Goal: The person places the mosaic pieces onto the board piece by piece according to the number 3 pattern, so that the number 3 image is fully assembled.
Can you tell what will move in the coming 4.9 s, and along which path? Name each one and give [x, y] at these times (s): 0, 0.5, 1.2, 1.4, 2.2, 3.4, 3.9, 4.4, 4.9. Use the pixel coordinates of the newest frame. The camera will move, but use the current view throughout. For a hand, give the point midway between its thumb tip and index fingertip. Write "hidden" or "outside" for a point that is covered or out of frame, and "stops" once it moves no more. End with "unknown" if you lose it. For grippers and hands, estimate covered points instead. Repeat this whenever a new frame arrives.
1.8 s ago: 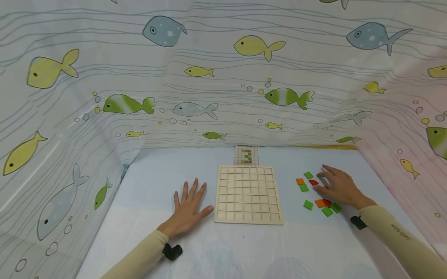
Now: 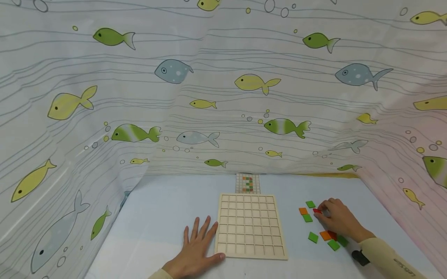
red quarter-circle mosaic tile: [317, 212] [316, 212] [314, 212] [314, 212] [312, 213] [294, 205] [277, 203] [265, 204] [259, 206]
right hand: [314, 216] [312, 216] [310, 216] [310, 216] [310, 215] [292, 208] [276, 205] [262, 205] [256, 206]

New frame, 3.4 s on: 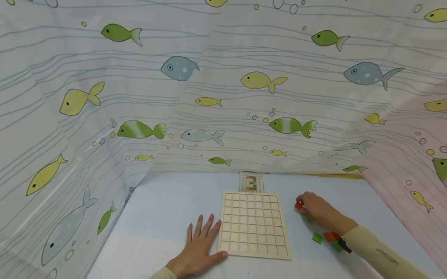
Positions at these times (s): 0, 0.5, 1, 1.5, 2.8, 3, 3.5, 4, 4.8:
red quarter-circle mosaic tile: [298, 205] [281, 203] [269, 203] [263, 205] [259, 205] stops
right hand: [296, 208] [280, 204] [266, 204] [260, 205] stops

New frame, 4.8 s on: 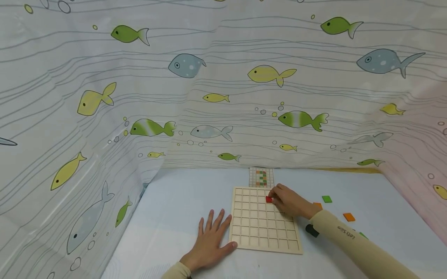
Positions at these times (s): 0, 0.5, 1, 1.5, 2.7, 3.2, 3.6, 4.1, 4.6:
right hand: [268, 200] [268, 200] [268, 200] [270, 197] [320, 198] [327, 202] stops

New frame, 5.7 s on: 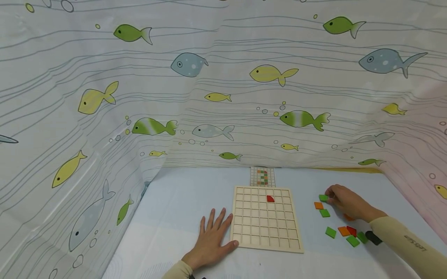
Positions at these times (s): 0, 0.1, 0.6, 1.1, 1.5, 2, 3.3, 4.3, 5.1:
green square mosaic tile: [324, 198] [322, 198] [311, 196] [301, 194] [289, 194] [278, 195] [263, 198] stops
right hand: [324, 201] [322, 201] [311, 199] [301, 196] [289, 196] [278, 197] [264, 200] stops

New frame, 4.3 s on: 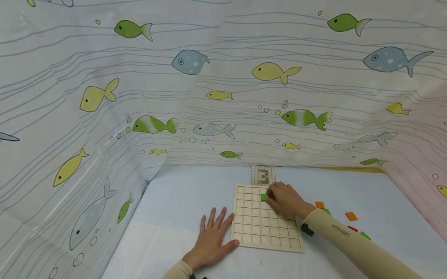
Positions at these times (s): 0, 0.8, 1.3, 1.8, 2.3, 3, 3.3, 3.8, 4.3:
right hand: [264, 199] [264, 199] [263, 198] [263, 200] [263, 200] [266, 195] [274, 194] [295, 194] [307, 199]

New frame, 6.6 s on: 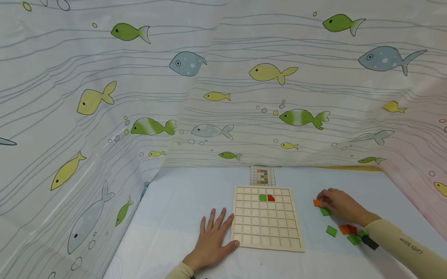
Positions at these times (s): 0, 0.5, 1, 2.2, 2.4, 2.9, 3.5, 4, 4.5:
orange square mosaic tile: [318, 202] [317, 202] [317, 201] [299, 191] [293, 190] [283, 190] [270, 191] [262, 193] [257, 195]
right hand: [316, 205] [316, 205] [317, 204] [299, 193] [294, 192] [282, 192] [269, 193] [261, 194] [256, 195]

